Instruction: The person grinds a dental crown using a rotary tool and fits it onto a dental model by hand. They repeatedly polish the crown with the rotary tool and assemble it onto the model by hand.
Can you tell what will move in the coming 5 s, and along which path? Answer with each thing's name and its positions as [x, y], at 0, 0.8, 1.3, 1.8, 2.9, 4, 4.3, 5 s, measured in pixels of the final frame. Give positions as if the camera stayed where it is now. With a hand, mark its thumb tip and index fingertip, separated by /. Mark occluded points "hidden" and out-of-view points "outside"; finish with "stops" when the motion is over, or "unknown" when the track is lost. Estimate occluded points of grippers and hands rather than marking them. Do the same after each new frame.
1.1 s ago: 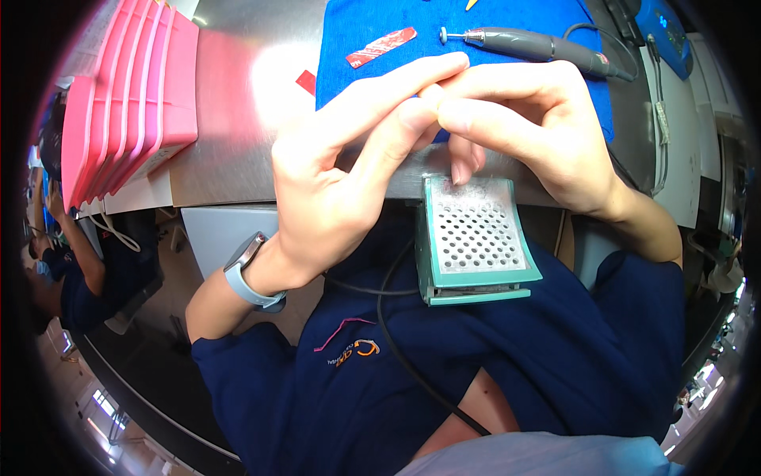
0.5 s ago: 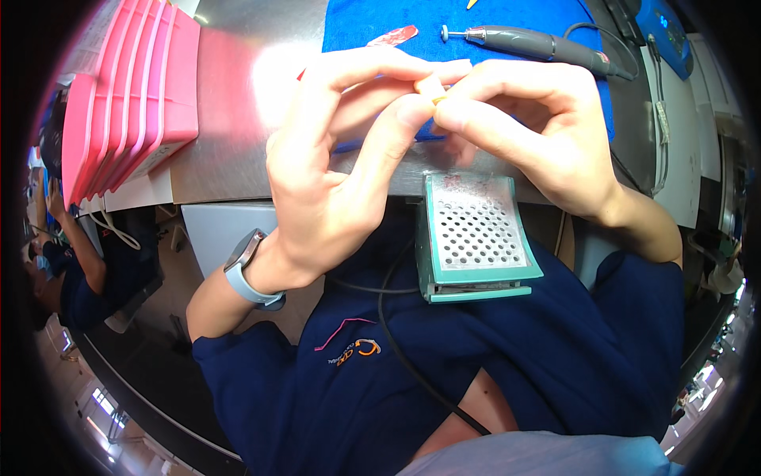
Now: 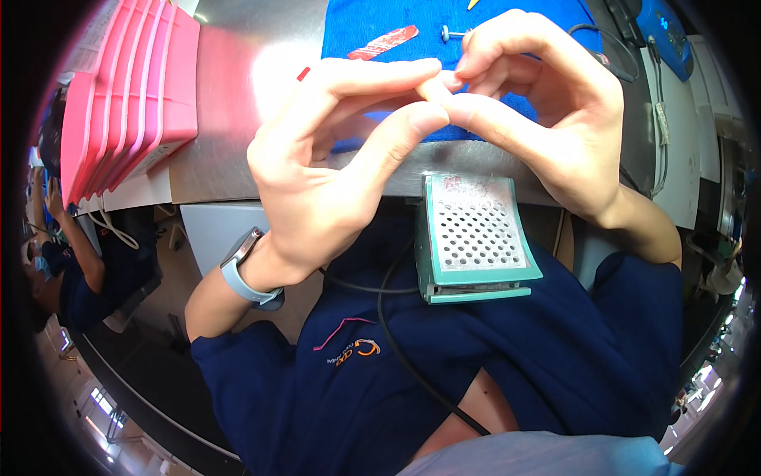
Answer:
small yellow tooth die with dental crown: [435, 90] [434, 86] [439, 100] [438, 107] [445, 103] [449, 106] [449, 94] [416, 56]
left hand: [411, 114]/[412, 65] [411, 105]/[383, 29] [424, 117]/[396, 43] [411, 129]/[383, 54] [415, 130]/[413, 73] [433, 125]/[442, 69] [428, 115]/[435, 76] [379, 94]/[377, 45]
right hand: [469, 125]/[473, 68] [454, 109]/[427, 57] [452, 128]/[437, 76] [460, 132]/[434, 95] [475, 124]/[436, 83] [466, 121]/[439, 118] [466, 116]/[432, 108] [451, 71]/[432, 39]

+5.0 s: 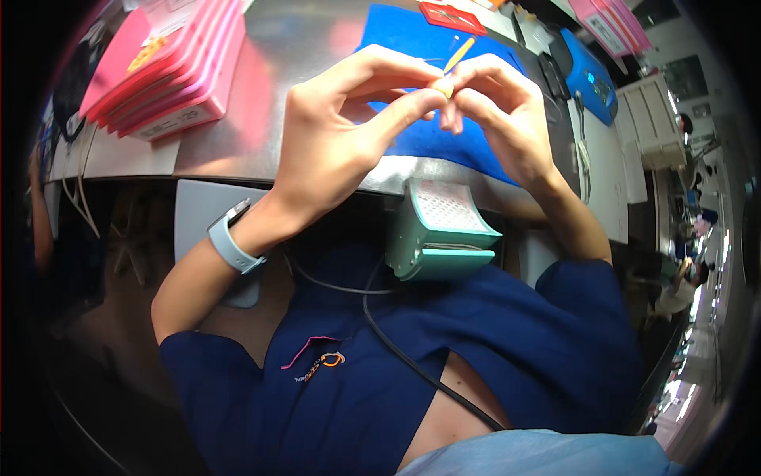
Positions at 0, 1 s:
small yellow tooth die with dental crown: [444, 88] [440, 117]
left hand: [427, 100]/[429, 76] [428, 132]/[433, 97]
right hand: [457, 101]/[448, 84] [455, 127]/[447, 98]

